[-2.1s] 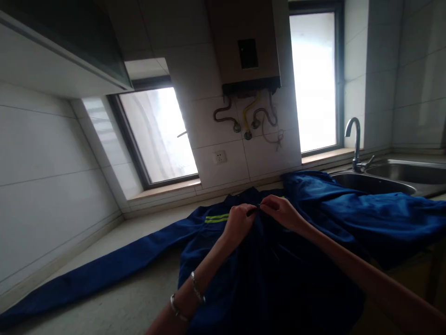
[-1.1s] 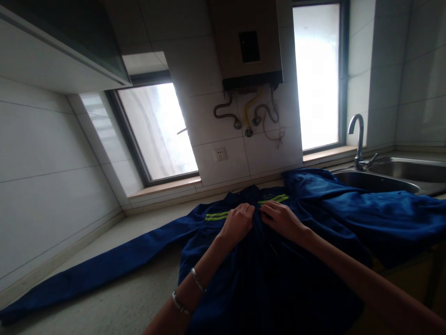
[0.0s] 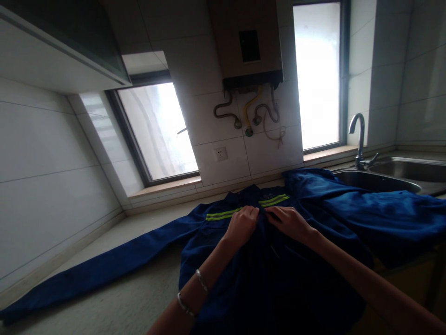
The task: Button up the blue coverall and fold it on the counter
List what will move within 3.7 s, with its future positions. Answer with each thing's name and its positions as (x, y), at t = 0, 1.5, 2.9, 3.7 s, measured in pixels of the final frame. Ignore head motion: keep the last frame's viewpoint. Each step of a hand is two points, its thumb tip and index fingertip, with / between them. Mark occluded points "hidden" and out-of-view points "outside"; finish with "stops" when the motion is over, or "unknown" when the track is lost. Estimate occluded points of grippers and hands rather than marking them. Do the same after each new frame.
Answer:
left hand: (257, 216)/(259, 213) (255, 233)/(249, 221) unknown
right hand: (269, 215)/(264, 213) (266, 248)/(266, 253) (262, 189)/(262, 190) (271, 167)/(269, 173)

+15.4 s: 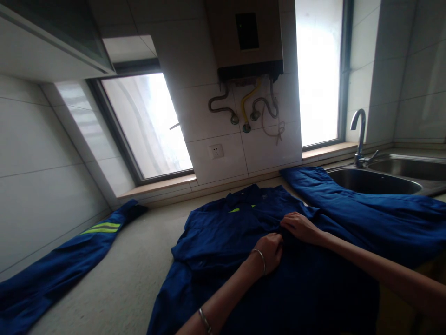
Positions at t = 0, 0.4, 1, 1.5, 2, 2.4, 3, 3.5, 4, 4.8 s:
left hand: (280, 248)/(286, 245) (280, 246)/(286, 245) (276, 252)/(287, 248) (270, 235)/(273, 239) (277, 233)/(270, 228) (272, 232)/(274, 238) (272, 240)/(274, 241) (271, 232)/(271, 229) (276, 235)/(274, 237) (275, 233)/(275, 236)
right hand: (283, 225)/(282, 229) (282, 222)/(281, 228) (283, 225)/(279, 228) (274, 232)/(276, 230) (273, 226)/(268, 225) (271, 228)/(269, 232) (273, 224)/(278, 233) (271, 227)/(271, 229) (275, 230)/(272, 233) (272, 225)/(276, 232)

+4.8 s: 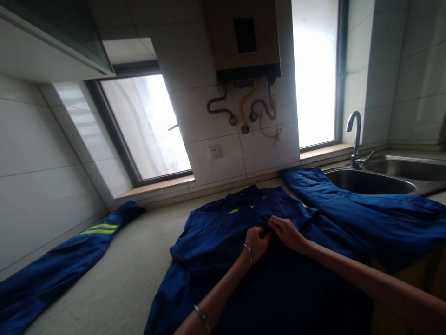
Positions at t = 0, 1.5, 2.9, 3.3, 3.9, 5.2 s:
right hand: (269, 224)/(273, 231) (272, 228)/(268, 232) (277, 213)/(273, 222) (271, 226)/(269, 230) (268, 223)/(270, 231) (261, 227)/(263, 231)

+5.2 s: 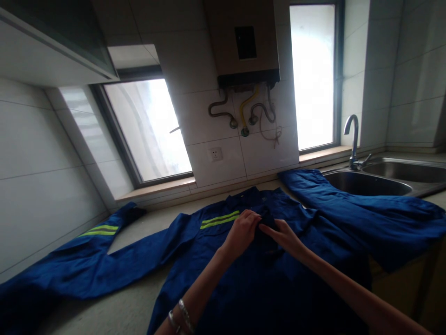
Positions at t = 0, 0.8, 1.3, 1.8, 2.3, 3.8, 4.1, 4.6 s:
left hand: (259, 219)/(265, 219) (258, 211)/(257, 223) (209, 201)/(214, 204) (221, 224)/(224, 220) (215, 233)/(218, 231) (218, 222)/(220, 226) (218, 221)/(222, 223) (222, 222)/(222, 230)
right hand: (261, 227)/(263, 231) (258, 239)/(259, 210) unknown

